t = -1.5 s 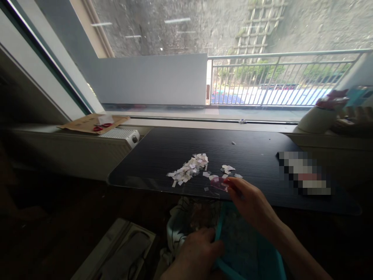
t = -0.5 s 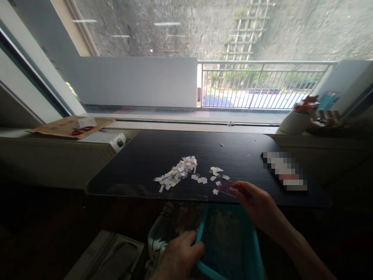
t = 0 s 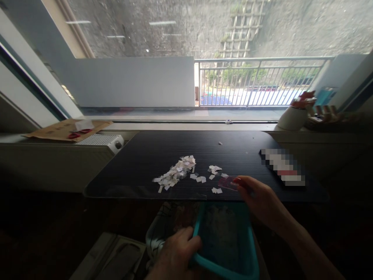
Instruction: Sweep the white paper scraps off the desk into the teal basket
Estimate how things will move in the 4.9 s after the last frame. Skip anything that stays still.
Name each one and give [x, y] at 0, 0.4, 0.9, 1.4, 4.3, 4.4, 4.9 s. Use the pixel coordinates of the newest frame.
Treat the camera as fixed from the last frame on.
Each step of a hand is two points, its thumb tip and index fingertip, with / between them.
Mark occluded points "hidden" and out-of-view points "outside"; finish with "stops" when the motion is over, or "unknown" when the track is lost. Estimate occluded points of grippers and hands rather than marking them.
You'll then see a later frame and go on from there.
teal plastic basket: [225, 241] [220, 240] [220, 241] [221, 239] [223, 231] [224, 232] [225, 235]
translucent pink plastic scraper: [227, 183] [220, 184] [229, 200] [232, 179] [219, 168] [218, 171] [220, 175]
left hand: [192, 266]/[194, 259] [187, 265]/[191, 258] [188, 264]/[191, 259] [190, 262]/[193, 256] [192, 256]/[194, 255] [194, 256]/[195, 254] [197, 259]/[197, 254]
right hand: [240, 189]/[233, 183] [234, 191]/[228, 186] [243, 200]/[237, 200] [243, 181]/[238, 178] [226, 171]/[226, 170] [225, 175]/[224, 174] [227, 176]/[225, 177]

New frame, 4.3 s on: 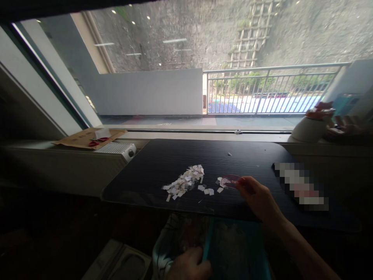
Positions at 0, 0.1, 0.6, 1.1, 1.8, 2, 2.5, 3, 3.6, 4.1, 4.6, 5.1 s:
teal plastic basket: [235, 252] [237, 254] [238, 257] [241, 259] [231, 256] [233, 258] [235, 259] [238, 259] [238, 259] [241, 261] [249, 264] [248, 266]
translucent pink plastic scraper: [230, 181] [229, 185] [232, 189] [234, 190] [238, 206] [240, 207] [235, 189] [235, 180] [226, 182] [235, 192] [231, 194] [230, 207]
left hand: [201, 279]/[203, 277] [203, 279]/[204, 276] outside/[207, 277] outside/[209, 277] [199, 278]/[201, 273] outside/[202, 275] outside/[205, 273] outside/[208, 275] outside/[208, 275] outside/[210, 278] outside outside
right hand: [238, 185]/[237, 184] [237, 190]/[236, 188] [239, 191]/[237, 191] [242, 195]/[240, 193] [245, 209]/[244, 209] [251, 215]/[249, 214] [244, 192]/[242, 191] [240, 185]/[240, 185] [233, 184]/[229, 184] [246, 196]/[242, 195] [239, 201]/[234, 200] [240, 215]/[237, 214]

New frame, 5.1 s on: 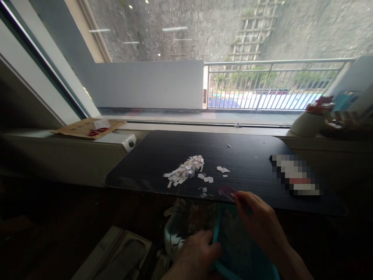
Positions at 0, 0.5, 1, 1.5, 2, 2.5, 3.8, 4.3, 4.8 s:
teal plastic basket: [242, 245] [239, 248] [232, 244] [236, 241] [237, 242] [238, 243] [223, 238] [226, 240] [231, 243]
translucent pink plastic scraper: [228, 193] [223, 203] [211, 195] [224, 184] [219, 176] [228, 178] [234, 188] [233, 201] [240, 176]
left hand: [220, 276]/[216, 261] [221, 276]/[216, 260] [212, 272]/[209, 259] [213, 275]/[208, 257] [213, 272]/[210, 259] [212, 273]/[210, 258] [191, 261]/[195, 255] [194, 264]/[197, 259] [199, 263]/[202, 258]
right hand: [237, 200]/[234, 199] [234, 211]/[229, 209] [222, 203]/[217, 203] [232, 187]/[230, 189] [228, 182]/[225, 181] [233, 181]/[231, 182] [246, 193]/[239, 192] [245, 202]/[238, 203] [249, 184]/[246, 183]

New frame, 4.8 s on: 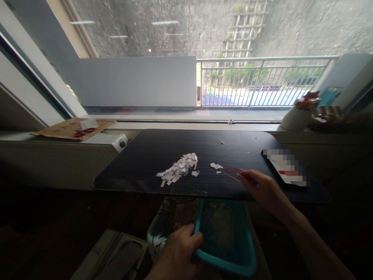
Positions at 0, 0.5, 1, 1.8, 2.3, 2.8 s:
teal plastic basket: [225, 237] [225, 235] [226, 237] [225, 234] [225, 235] [219, 231]
translucent pink plastic scraper: [233, 173] [227, 165] [225, 170] [226, 167] [225, 176] [231, 172]
left hand: [195, 260]/[197, 255] [194, 260]/[197, 253] [194, 261]/[199, 254] [195, 261]/[197, 251] [194, 260]/[197, 251] [190, 255]/[192, 248]
right hand: [241, 180]/[238, 179] [236, 169]/[233, 170] [233, 172]/[229, 172] [234, 170]/[231, 172] [235, 178]/[233, 181] [240, 177]/[235, 177]

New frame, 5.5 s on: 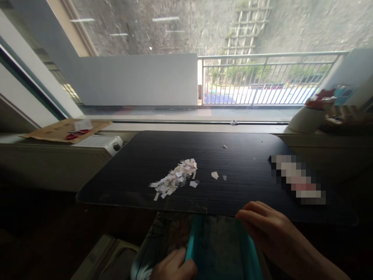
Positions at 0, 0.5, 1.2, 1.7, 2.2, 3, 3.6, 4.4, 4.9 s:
teal plastic basket: hidden hidden [226, 251] [232, 251] [231, 253] [230, 256] [230, 257] [241, 248] [239, 248]
translucent pink plastic scraper: [230, 215] [227, 194] [226, 194] [228, 207] [204, 195] [230, 206] [236, 205] [218, 161] [219, 166]
small cluster of white paper scraps: [215, 176] [216, 188] [217, 206] hidden hidden hidden hidden hidden hidden
small rolled white paper scrap: [225, 147] [225, 147] [225, 147] [225, 147] [225, 147] [225, 147] [225, 147] [225, 147] [216, 164]
right hand: [242, 214]/[233, 217] [240, 196]/[232, 196] [241, 200]/[233, 201] [242, 214]/[233, 213] [216, 197]/[210, 198] [240, 206]/[235, 209] [249, 212]/[243, 212] [225, 167]/[220, 164] [227, 167]/[220, 165]

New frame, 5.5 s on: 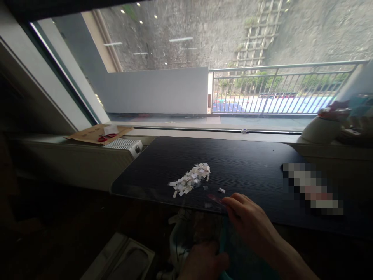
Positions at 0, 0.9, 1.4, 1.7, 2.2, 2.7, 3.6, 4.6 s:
teal plastic basket: [249, 252] [244, 250] [228, 249] [229, 244] [231, 246] [238, 250] [243, 252] [242, 253]
translucent pink plastic scraper: [216, 199] [232, 187] [238, 218] [208, 178] [207, 180] [211, 185] [207, 196] [205, 186]
small rolled white paper scrap: [222, 190] [222, 190] [234, 261] hidden hidden hidden hidden hidden
left hand: [221, 272]/[221, 267] outside/[212, 266] [200, 276]/[199, 269] [200, 273]/[201, 265] [198, 271]/[202, 266] [205, 277]/[208, 268] [214, 275]/[214, 270] outside/[212, 267]
right hand: [229, 203]/[221, 203] [238, 193]/[229, 191] [260, 225]/[247, 222] [215, 180]/[211, 181] [220, 183]/[216, 185] [221, 189]/[216, 191] [218, 198]/[213, 200] [215, 190]/[209, 191]

